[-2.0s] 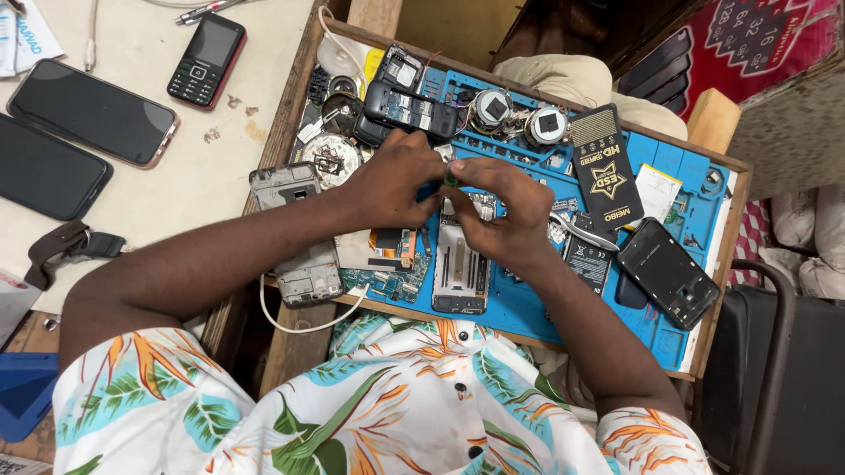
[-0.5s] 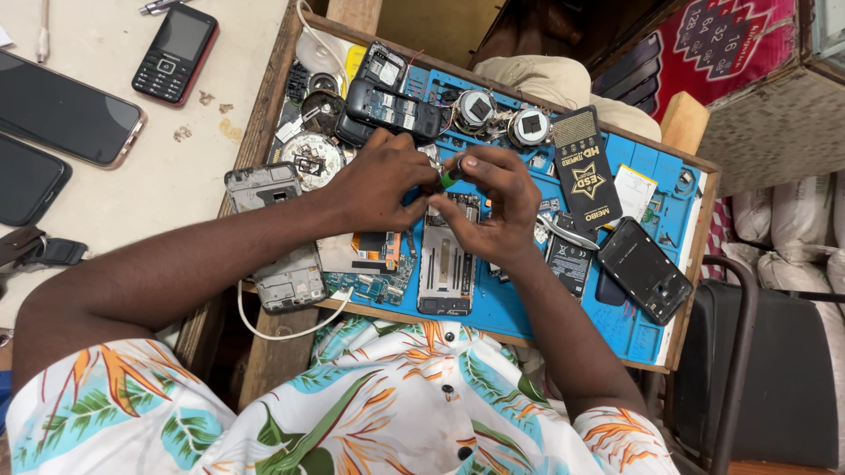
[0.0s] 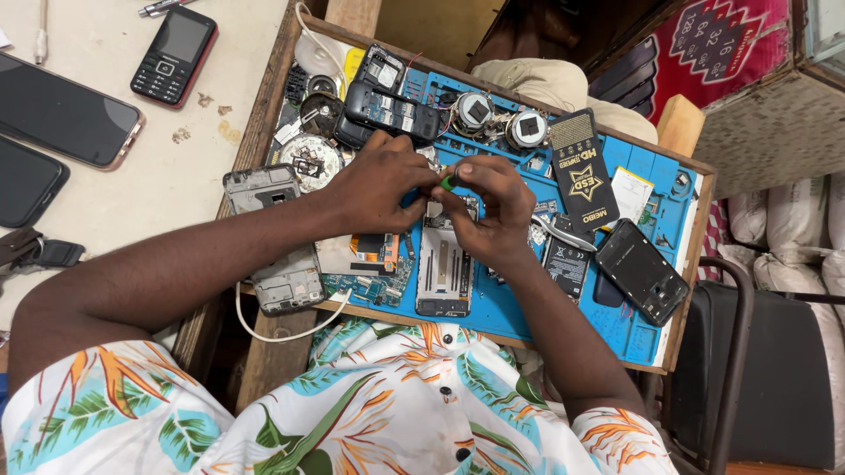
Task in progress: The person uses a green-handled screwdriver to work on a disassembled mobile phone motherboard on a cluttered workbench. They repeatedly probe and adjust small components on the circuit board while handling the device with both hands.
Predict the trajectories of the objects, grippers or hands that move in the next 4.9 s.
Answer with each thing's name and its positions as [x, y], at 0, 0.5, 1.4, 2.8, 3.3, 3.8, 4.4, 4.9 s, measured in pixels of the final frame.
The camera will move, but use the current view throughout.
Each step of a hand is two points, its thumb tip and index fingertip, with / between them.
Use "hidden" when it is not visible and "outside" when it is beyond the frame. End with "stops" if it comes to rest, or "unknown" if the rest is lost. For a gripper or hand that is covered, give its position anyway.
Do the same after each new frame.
green and black screwdriver: [446, 182] [445, 182] [446, 184] [446, 182] [451, 180] [454, 174] [476, 162] [488, 161]
right hand: [439, 197]/[463, 169] [443, 196]/[460, 166] [436, 199]/[467, 169] [441, 201]/[471, 168] [442, 195]/[472, 165] [449, 183]/[479, 146] [469, 171]/[515, 138] [483, 171]/[533, 135]

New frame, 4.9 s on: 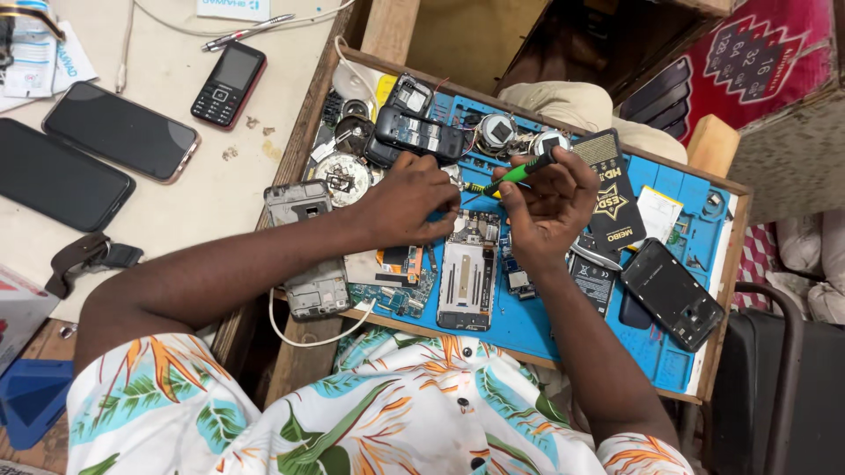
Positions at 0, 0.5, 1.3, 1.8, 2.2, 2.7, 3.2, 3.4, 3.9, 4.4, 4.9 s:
green and black screwdriver: [512, 177] [513, 178] [506, 179] [507, 181] [509, 178] [497, 180] [493, 178] [488, 178] [517, 173] [546, 194] [545, 207]
left hand: [451, 223]/[446, 211] [452, 223]/[444, 209] [456, 218]/[447, 202] [452, 217]/[443, 200] [448, 211]/[442, 193] [444, 215]/[438, 207] [438, 223]/[438, 209] [437, 223]/[439, 208] [450, 230]/[446, 208] [456, 240]/[446, 211] [455, 244]/[446, 211]
right hand: [507, 187]/[556, 153] [505, 187]/[556, 155] [498, 191]/[544, 160] [499, 189]/[546, 158] [501, 186]/[550, 157] [488, 189]/[531, 160] [483, 189]/[523, 157] [481, 189]/[521, 156] [505, 180]/[556, 151] [534, 204]/[586, 178] [535, 215]/[584, 192]

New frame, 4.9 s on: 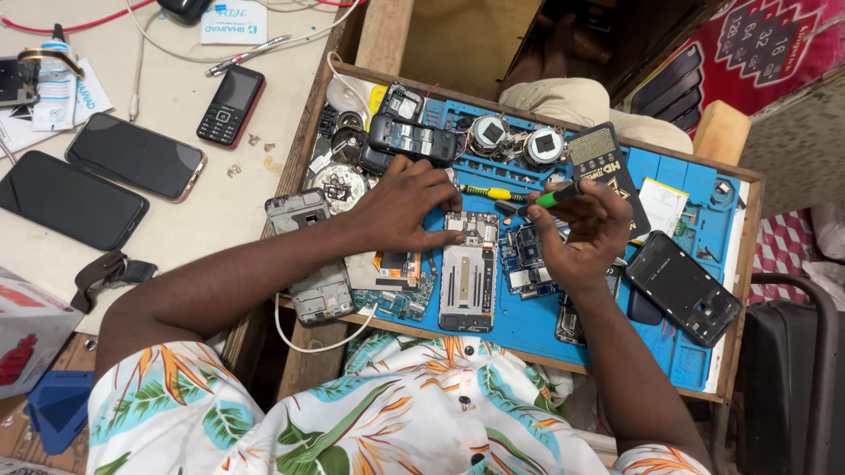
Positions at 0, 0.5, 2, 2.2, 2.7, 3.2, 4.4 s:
green and black screwdriver: [545, 201] [544, 201] [558, 181] [561, 179] [567, 184] [539, 191] [520, 203]
left hand: [458, 244]/[448, 211] [458, 243]/[448, 210] [455, 241]/[445, 208] [457, 238]/[446, 209] [452, 222]/[447, 210] [451, 224]/[444, 210] [461, 245]/[460, 220]
right hand: [537, 209]/[584, 183] [534, 211]/[582, 184] [553, 188]/[604, 165] [557, 183]/[607, 159] [562, 190]/[615, 165] [534, 198]/[574, 167] [520, 217]/[561, 198]

